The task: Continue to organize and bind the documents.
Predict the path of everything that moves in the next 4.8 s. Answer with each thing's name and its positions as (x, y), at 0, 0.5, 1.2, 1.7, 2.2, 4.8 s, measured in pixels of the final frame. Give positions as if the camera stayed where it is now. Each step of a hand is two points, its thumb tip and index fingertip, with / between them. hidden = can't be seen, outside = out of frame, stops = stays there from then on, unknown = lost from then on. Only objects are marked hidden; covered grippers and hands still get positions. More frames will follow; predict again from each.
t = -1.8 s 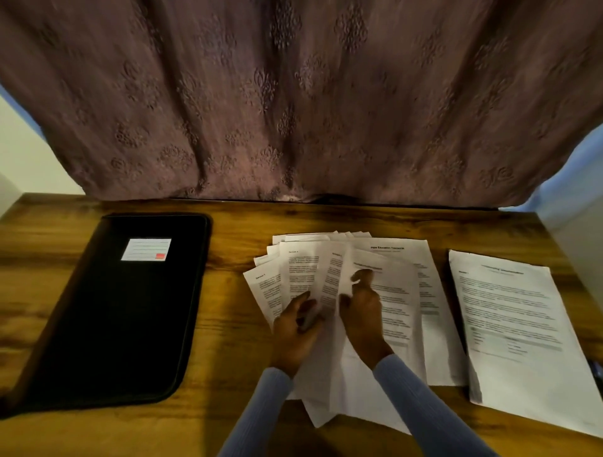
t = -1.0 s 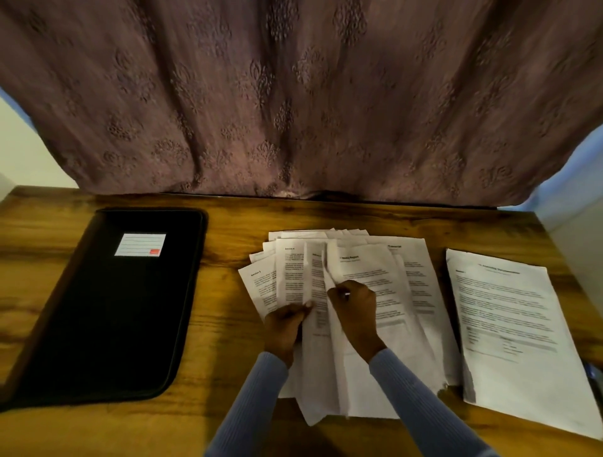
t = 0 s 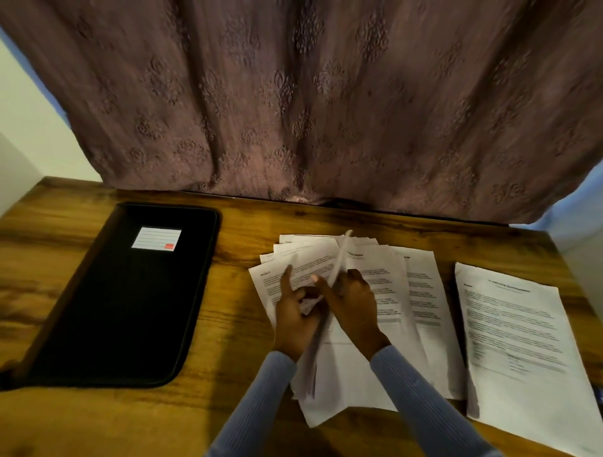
health report paper stack: (351, 325) (344, 328) (346, 329) (344, 321) (347, 320) (320, 303)
left hand: (310, 283)/(304, 267) (269, 298)/(266, 290) (298, 295)/(288, 281) (295, 311)/(281, 296) (302, 307)/(298, 291) (277, 280)/(274, 272)
right hand: (317, 278)/(329, 274) (292, 294)/(305, 283) (299, 280)/(309, 282) (345, 274)/(351, 246) (330, 286)/(336, 272) (261, 320)/(273, 286)

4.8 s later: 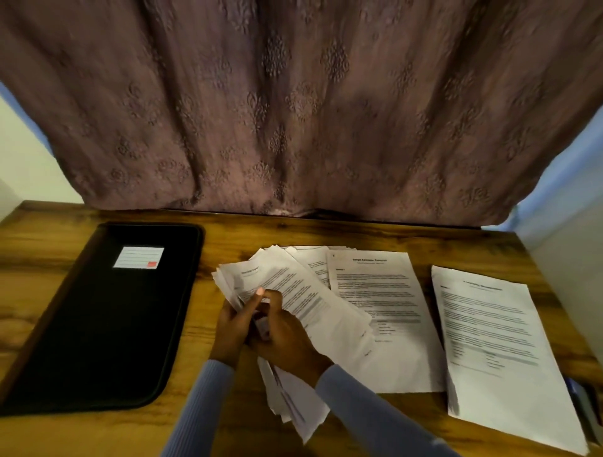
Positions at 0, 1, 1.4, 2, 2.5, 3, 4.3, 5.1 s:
health report paper stack: (300, 311) (312, 254) (326, 288) (320, 278) (324, 286) (309, 256) (323, 273) (323, 274)
left hand: (257, 291)/(254, 283) (219, 258)/(238, 245) (270, 278)/(260, 263) (272, 266)/(261, 266) (273, 281)/(270, 269) (288, 217)/(306, 202) (288, 245)/(289, 234) (288, 259)/(287, 248)
right hand: (241, 332)/(253, 298) (373, 263)/(381, 239) (376, 283)/(381, 258) (369, 268)/(375, 247) (371, 275)/(377, 255) (339, 250)/(354, 203) (350, 254)/(366, 227) (347, 270)/(359, 243)

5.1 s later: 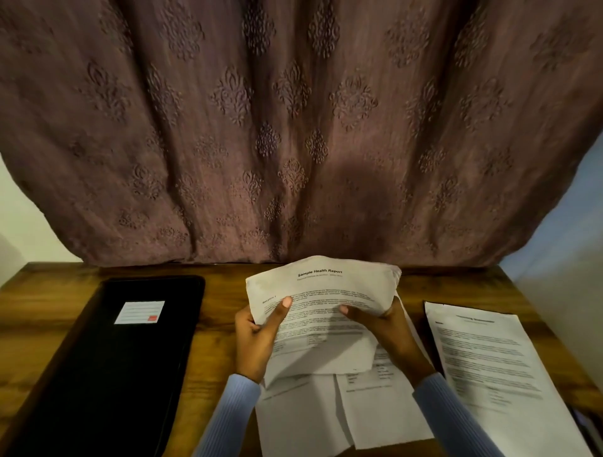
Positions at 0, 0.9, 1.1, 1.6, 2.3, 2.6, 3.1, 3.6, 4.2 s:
health report paper stack: (320, 316) (323, 318) (323, 319) (323, 316) (316, 317) (316, 317) (315, 318) (315, 319) (315, 327)
left hand: (287, 304)/(285, 293) (289, 306)/(286, 294) (287, 307)/(283, 293) (287, 304)/(285, 293) (284, 302)/(283, 293) (285, 293)/(280, 285) (263, 278)/(267, 258) (261, 276)/(262, 279) (255, 269)/(260, 270)
right hand: (342, 311)/(351, 284) (385, 269)/(383, 250) (377, 272)/(378, 259) (387, 266)/(377, 258) (381, 260)/(379, 251) (380, 262)/(373, 254) (376, 260)/(374, 254) (376, 257)/(368, 249) (374, 239)/(371, 232)

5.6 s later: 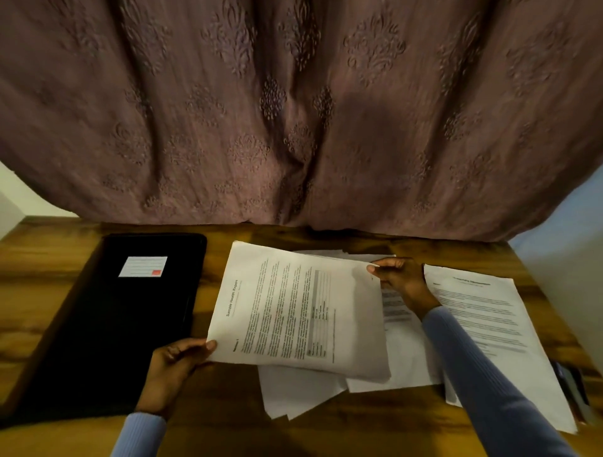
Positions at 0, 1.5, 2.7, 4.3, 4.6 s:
health report paper stack: (301, 311) (295, 311) (296, 316) (382, 319) (427, 321)
blue and metal stapler: (573, 391) (573, 391) (573, 391) outside outside
left hand: (213, 345)/(216, 345) (231, 368)/(232, 363) (235, 370)/(233, 363) (355, 388)/(356, 393) (394, 382)/(397, 389)
right hand: (370, 263)/(371, 260) (374, 341)/(380, 315) (370, 344)/(377, 314) (581, 405)/(577, 393) (582, 412)/(577, 398)

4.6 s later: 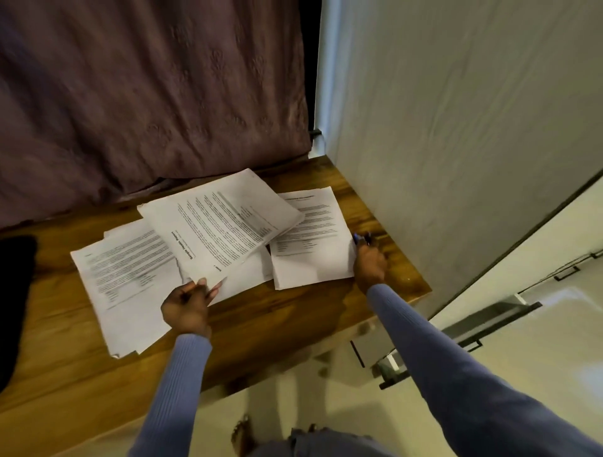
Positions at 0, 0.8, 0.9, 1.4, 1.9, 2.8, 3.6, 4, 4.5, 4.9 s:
health report paper stack: (219, 226) (187, 230) (180, 228) (169, 229) (162, 228) (170, 246) (178, 252) stops
blue and metal stapler: (364, 244) (235, 275) (218, 283) (197, 297) (195, 292) (189, 299) (188, 318) stops
left hand: (207, 283)/(201, 285) (178, 293)/(164, 291) (169, 292)/(154, 287) (150, 292)/(144, 289) (147, 290)/(138, 290) (162, 303)/(152, 302) (167, 310)/(159, 309) (172, 305)/(168, 306) (176, 308)/(172, 306) (166, 293)/(173, 299)
right hand: (362, 257)/(363, 251) (236, 283)/(234, 274) (220, 291)/(221, 285) (191, 297)/(194, 297) (188, 280)/(198, 285) (167, 305)/(180, 302) (177, 298)/(183, 322) (166, 296)/(171, 312) stops

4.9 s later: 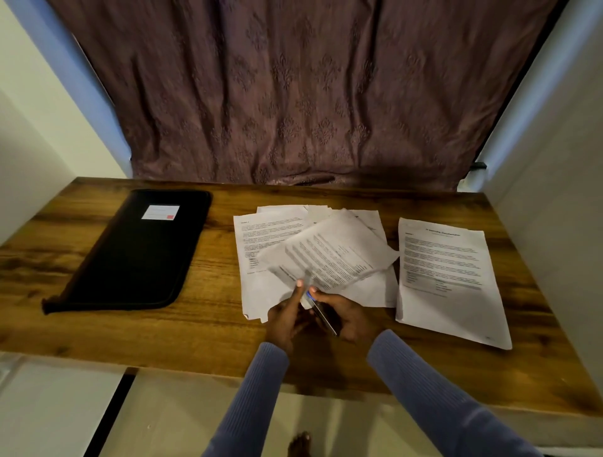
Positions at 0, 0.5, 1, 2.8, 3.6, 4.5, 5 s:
health report paper stack: (328, 253) (326, 252) (323, 250) (339, 252) (306, 196) (311, 211) (329, 213)
blue and metal stapler: (322, 313) (324, 316) (324, 314) (514, 337) stops
left hand: (305, 284)/(306, 290) (315, 290)/(304, 288) (310, 285)/(306, 289) (339, 292)/(331, 287) (270, 153)/(273, 148) (283, 193)/(283, 188) (311, 186)/(310, 180)
right hand: (303, 289)/(303, 302) (303, 295)/(304, 300) (303, 294)/(305, 300) (379, 283)/(382, 272) (333, 173)/(344, 151) (329, 209)/(338, 192) (354, 206)/(363, 187)

